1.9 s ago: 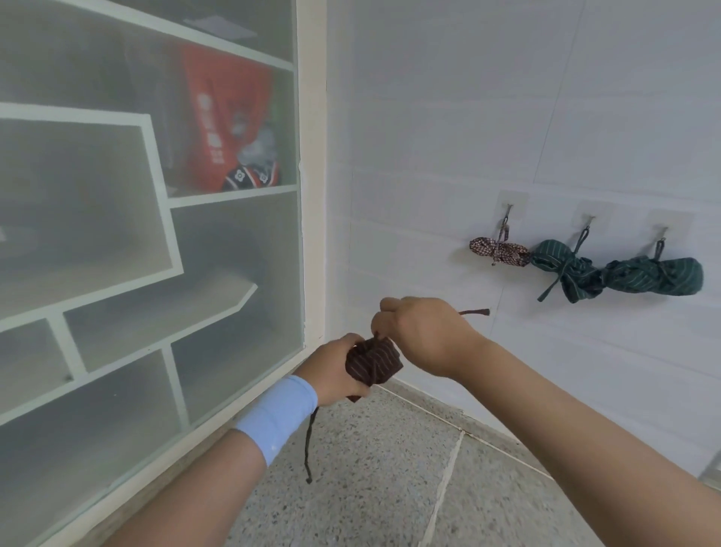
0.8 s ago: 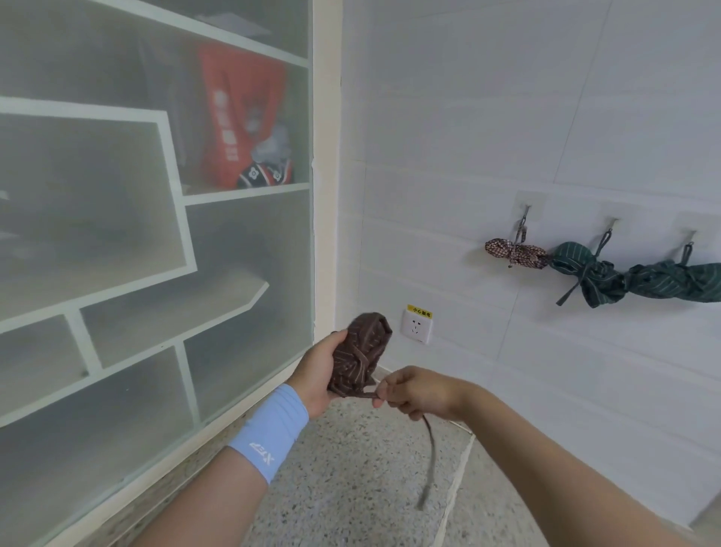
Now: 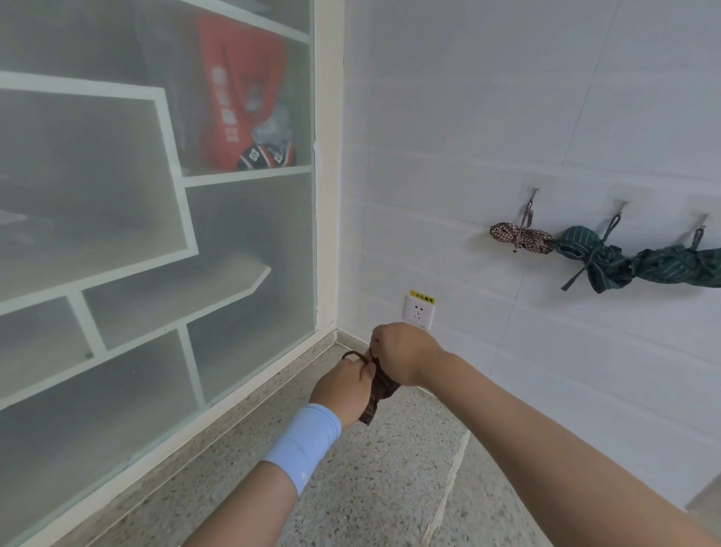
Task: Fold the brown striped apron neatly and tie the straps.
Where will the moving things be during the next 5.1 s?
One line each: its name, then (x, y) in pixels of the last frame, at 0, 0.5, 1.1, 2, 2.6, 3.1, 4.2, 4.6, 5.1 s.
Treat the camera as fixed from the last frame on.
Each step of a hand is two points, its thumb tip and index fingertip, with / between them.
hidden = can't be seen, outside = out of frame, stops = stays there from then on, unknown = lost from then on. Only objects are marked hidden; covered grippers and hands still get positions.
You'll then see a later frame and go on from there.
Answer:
brown striped apron: (380, 387) (336, 358) (386, 383) (357, 480) (365, 508) (363, 508) (368, 503) (371, 498) (376, 502)
left hand: (368, 360)/(368, 382) (307, 353)/(325, 360) (367, 369)/(380, 357) (351, 459)/(357, 465) (357, 484)/(356, 500) (357, 488)/(357, 481) (356, 489)/(355, 502) (367, 485)/(356, 499) (360, 491)/(346, 502)
right hand: (381, 348)/(388, 355) (369, 377)/(365, 391) (405, 386)/(387, 390) (363, 461)/(363, 454) (366, 481)/(359, 479) (366, 487)/(361, 493) (384, 495)/(375, 492) (380, 492)/(382, 498) (395, 500)/(400, 504)

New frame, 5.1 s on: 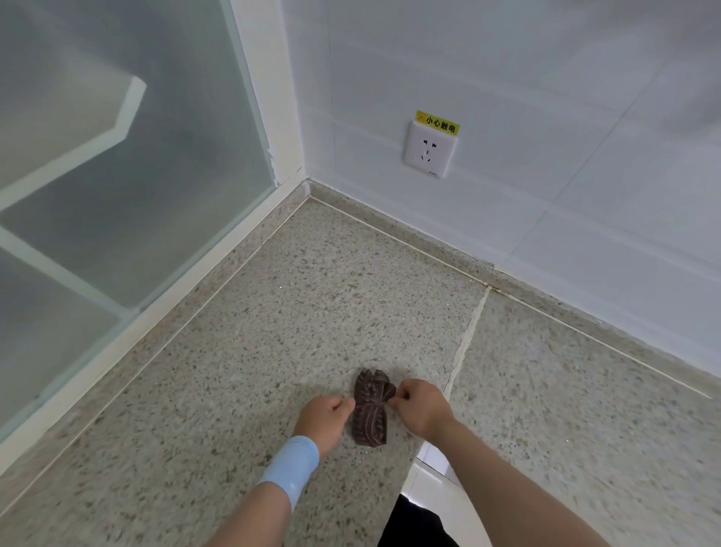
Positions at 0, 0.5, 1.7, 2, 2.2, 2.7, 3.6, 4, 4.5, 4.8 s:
brown striped apron: (372, 407) (377, 404) (379, 397) (377, 392) (376, 391) (375, 388) (378, 386) stops
left hand: (351, 397)/(334, 417) (377, 419)/(357, 440) (363, 383)/(361, 395) (372, 384)/(357, 402) (369, 381)/(365, 407) (380, 365)/(377, 373) (380, 372)/(380, 374) (384, 367)/(382, 372) (379, 376)/(381, 380) (379, 378)/(383, 369)
right hand: (394, 398)/(400, 406) (387, 376)/(381, 360) (399, 389)/(392, 386) (394, 388)/(393, 385) (391, 386)/(393, 382) (390, 382)/(381, 376) (381, 370)/(386, 380) (399, 357)/(381, 361) (386, 365)/(380, 367) (388, 378)/(378, 376)

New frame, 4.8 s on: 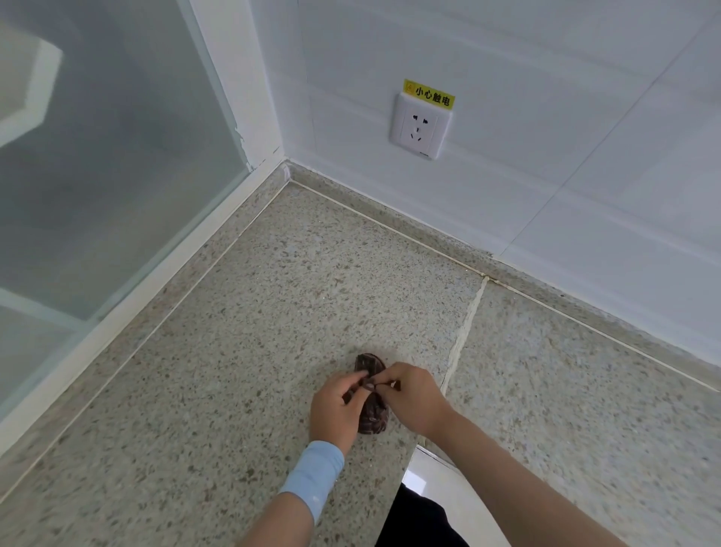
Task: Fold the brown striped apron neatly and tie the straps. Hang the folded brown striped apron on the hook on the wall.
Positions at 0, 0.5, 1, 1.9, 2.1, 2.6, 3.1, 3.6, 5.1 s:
brown striped apron: (372, 397) (367, 403) (370, 411) (359, 401) (359, 400) (366, 398) (411, 389) outside outside
left hand: (367, 385)/(371, 375) (364, 394)/(370, 399) (366, 393)/(366, 406) (334, 400)/(346, 409) (333, 403)/(345, 409) (361, 389)/(358, 385) (409, 402)/(406, 361) outside unknown
right hand: (378, 385)/(367, 384) (378, 399)/(368, 391) (370, 399)/(368, 404) (370, 384)/(383, 406) (373, 384)/(376, 404) (379, 386)/(376, 372) (431, 380)/(423, 325) outside unknown

